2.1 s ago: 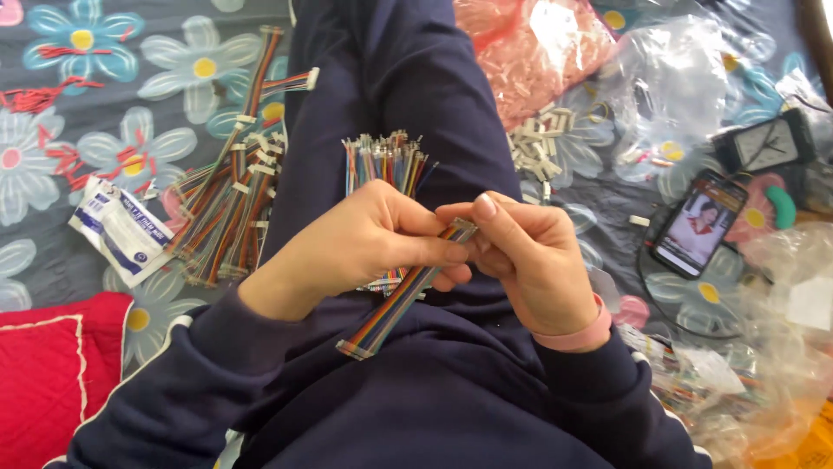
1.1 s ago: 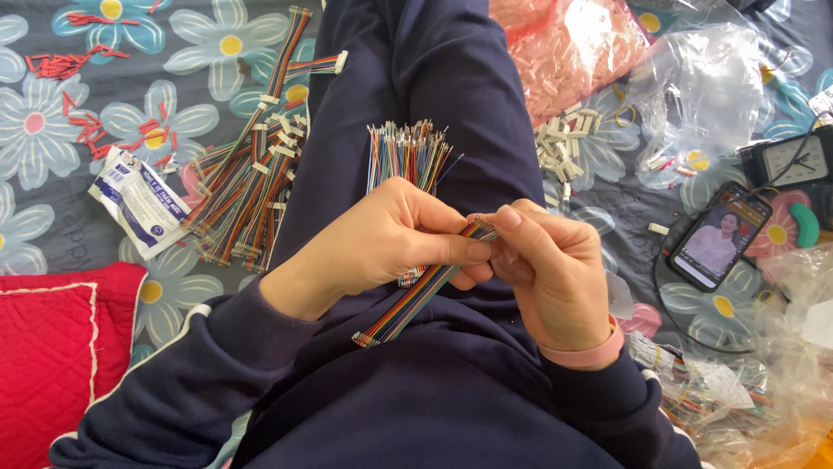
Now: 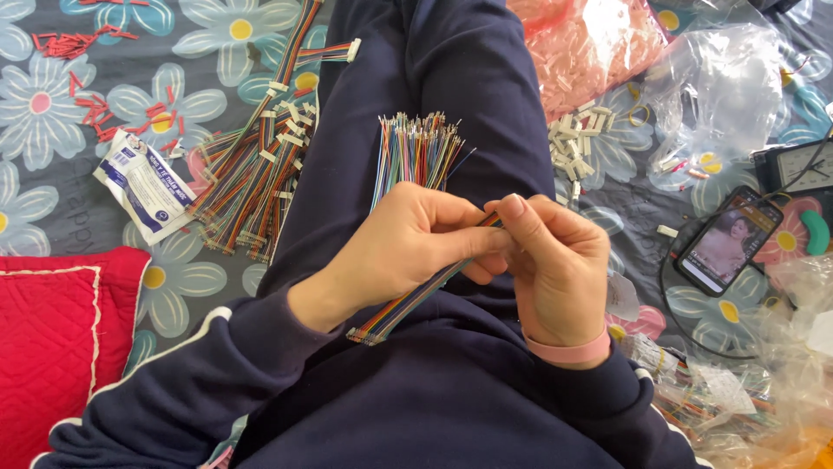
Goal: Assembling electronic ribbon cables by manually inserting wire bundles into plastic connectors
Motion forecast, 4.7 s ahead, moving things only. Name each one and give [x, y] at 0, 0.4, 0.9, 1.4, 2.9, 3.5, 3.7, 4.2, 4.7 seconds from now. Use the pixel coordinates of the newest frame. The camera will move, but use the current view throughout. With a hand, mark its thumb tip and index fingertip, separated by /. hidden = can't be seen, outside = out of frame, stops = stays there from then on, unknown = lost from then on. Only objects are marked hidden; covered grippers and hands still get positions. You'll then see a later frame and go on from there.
rainbow ribbon cable: [427, 284] [410, 270] [402, 297] [401, 294] [393, 294] [392, 303] [385, 295] stops
white plastic connector: hidden [509, 238] [480, 254] [491, 257] [486, 260] [487, 253] [482, 253] [489, 246] [487, 247]
left hand: [499, 238]/[500, 255] [472, 227]/[483, 239] [466, 289]/[467, 303] [471, 287]/[469, 302] [467, 288]/[465, 299] [465, 282]/[470, 301] [460, 272]/[450, 295] [460, 277]/[437, 289] [463, 276]/[453, 295]
right hand: [517, 209]/[500, 217] [532, 228]/[499, 180] [488, 270]/[456, 245] [508, 267]/[490, 257] [500, 272]/[487, 260] [495, 269]/[490, 254] [489, 269]/[483, 254] [496, 260]/[486, 247] [495, 261]/[482, 248]

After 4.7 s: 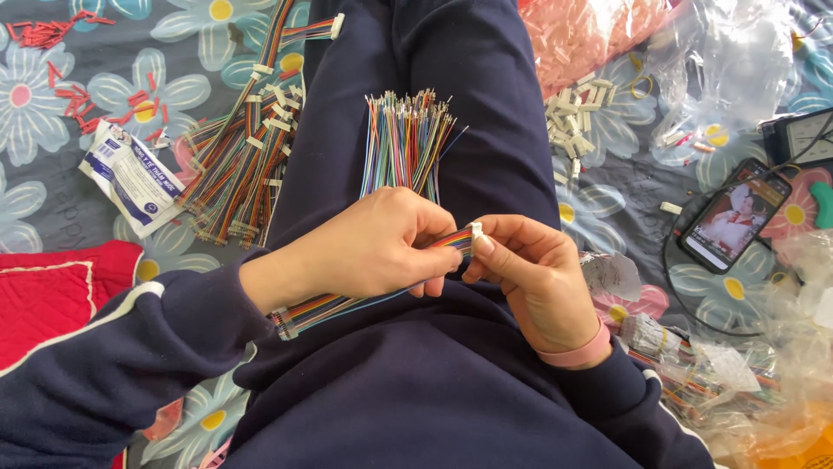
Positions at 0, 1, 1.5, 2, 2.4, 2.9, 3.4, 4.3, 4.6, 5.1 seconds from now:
rainbow ribbon cable: [377, 284] [378, 296] [259, 192] hidden hidden hidden hidden hidden hidden hidden
rainbow ribbon cable: hidden hidden hidden hidden hidden hidden hidden [444, 137] [431, 154] [410, 154]
white plastic connector: [476, 232] [472, 236] [267, 132] hidden hidden hidden hidden hidden hidden hidden
handful of white plastic connectors: [573, 119] [573, 119] [573, 119] [574, 125] [606, 132] [618, 157] [532, 223] [485, 290] [483, 279] [480, 283]
left hand: [451, 263]/[441, 283] [453, 255]/[438, 273] [259, 162]/[258, 144] [295, 164]/[294, 137] [297, 152]/[301, 129] [389, 215]/[392, 207] [416, 248]/[404, 238] [465, 228]/[472, 208] [475, 228]/[481, 208] [417, 164]/[442, 172]
right hand: [485, 246]/[471, 233] [482, 249]/[472, 240] [607, 156]/[629, 135] [575, 113]/[586, 109] [632, 98]/[611, 103] [648, 120]/[632, 127] [519, 178]/[493, 170] [448, 247]/[463, 288] [450, 245]/[453, 264] [447, 253]/[446, 279]

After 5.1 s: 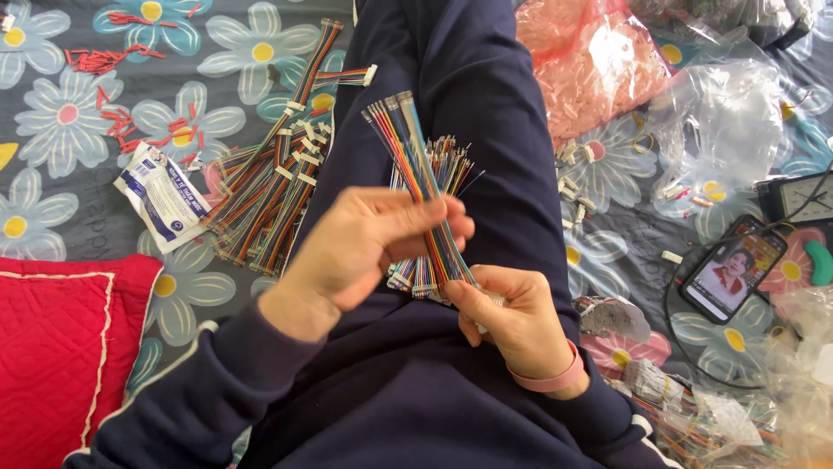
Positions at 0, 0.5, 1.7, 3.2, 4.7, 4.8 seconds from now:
rainbow ribbon cable: [427, 195] [414, 281] [426, 303] [412, 295] [389, 307] [389, 307]
handful of white plastic connectors: [485, 320] [511, 276] [523, 277] [509, 294] [531, 308] [531, 308]
white plastic connector: hidden hidden hidden [503, 254] [481, 284] [482, 283]
left hand: [434, 208]/[456, 215] [464, 224]/[481, 221] [477, 265]/[478, 280] [459, 286]/[468, 300] [455, 313]/[448, 327] [453, 312]/[447, 327]
right hand: [455, 289]/[453, 313] [505, 237]/[475, 242] [511, 222]/[471, 234] [497, 259]/[470, 243] [496, 295]/[479, 282] [497, 294]/[479, 279]

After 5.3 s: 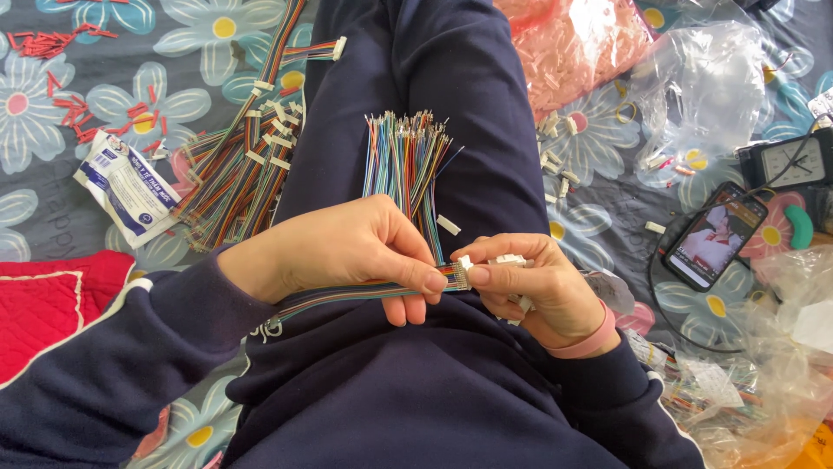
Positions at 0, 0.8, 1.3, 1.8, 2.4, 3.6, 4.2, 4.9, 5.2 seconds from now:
rainbow ribbon cable: [370, 290] [361, 292] [348, 294] [403, 263] [394, 276] [397, 266] [360, 281] [380, 277] [399, 273]
handful of white plastic connectors: [517, 284] [505, 278] [486, 264] [482, 260] [474, 263] [478, 275] stops
white plastic connector: [465, 263] [453, 259] [442, 256] [442, 247] [435, 252] [438, 247] [443, 248] [442, 248] [435, 250]
left hand: [436, 290]/[428, 306] [425, 291]/[420, 304] [416, 279]/[410, 295] [412, 264]/[408, 284] [411, 265]/[415, 290] [406, 253]/[399, 276] [411, 250]/[402, 266] [413, 253]/[380, 275] [416, 253]/[380, 277]
right hand: [480, 276]/[464, 261] [467, 272]/[453, 259] [451, 268]/[443, 259] [451, 259]/[446, 250] [432, 263]/[436, 254] [442, 252]/[442, 247] [444, 256]/[445, 245] [444, 259]/[442, 246] [436, 260]/[434, 247]

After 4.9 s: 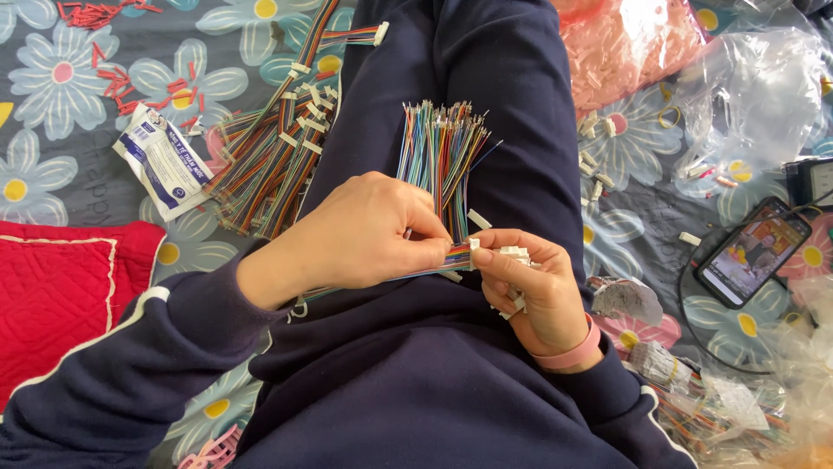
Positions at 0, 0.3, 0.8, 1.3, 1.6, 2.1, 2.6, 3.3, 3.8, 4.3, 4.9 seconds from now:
rainbow ribbon cable: [410, 271] [429, 268] hidden hidden hidden hidden hidden hidden hidden hidden hidden
rainbow ribbon cable: hidden hidden hidden [468, 181] [487, 177] [478, 146] [439, 176] [452, 273] [452, 277] [449, 282] [463, 218]
handful of white plastic connectors: [514, 276] [509, 277] [543, 256] [521, 297] [510, 315] hidden hidden [550, 259] [550, 253] [550, 242] [549, 231]
left hand: [447, 249]/[411, 269] [450, 250]/[411, 271] [415, 247]/[415, 211] [473, 267]/[484, 256] [475, 233]/[488, 240] [483, 238]/[499, 226] [434, 124]/[460, 119] [502, 243]/[512, 237] [505, 247]/[516, 246] [498, 254]/[505, 257] [502, 191]/[518, 187]
right hand: [476, 257]/[474, 244] [467, 258]/[466, 245] [534, 205]/[513, 212] [492, 240]/[472, 255] [480, 262]/[468, 290] [480, 260]/[474, 262] [455, 287]/[438, 287] [524, 187]/[499, 200] [538, 184]/[502, 209] [512, 206]/[490, 214] [572, 160]/[506, 144]

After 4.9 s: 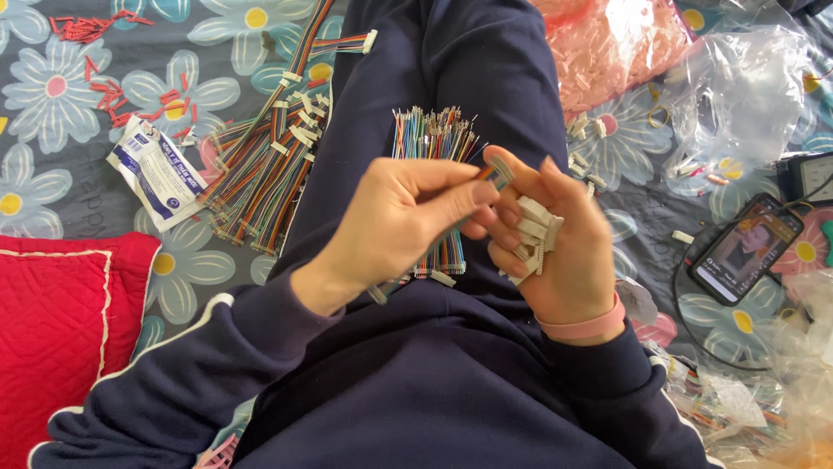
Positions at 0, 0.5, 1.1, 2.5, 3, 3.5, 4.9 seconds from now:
rainbow ribbon cable: [449, 224] [405, 280] [395, 289] [376, 287] [378, 289] [377, 287] [429, 250]
handful of white plastic connectors: [535, 234] [521, 283] [513, 281] [520, 270] [519, 271] [507, 269] [499, 285]
white plastic connector: hidden [477, 240] [485, 262] [472, 257] [469, 256] [465, 253] [462, 242]
left hand: [486, 196]/[502, 192] [461, 272]/[470, 280] [458, 282]/[467, 289] [442, 280]/[434, 294] [443, 277]/[432, 291] [449, 270]/[441, 284] [441, 257]/[425, 284]
right hand: [554, 165]/[491, 150] [502, 227]/[486, 231] [488, 268]/[485, 247] [487, 269]/[474, 250] [482, 267]/[469, 251] [470, 264]/[466, 252] [465, 250]/[463, 241]

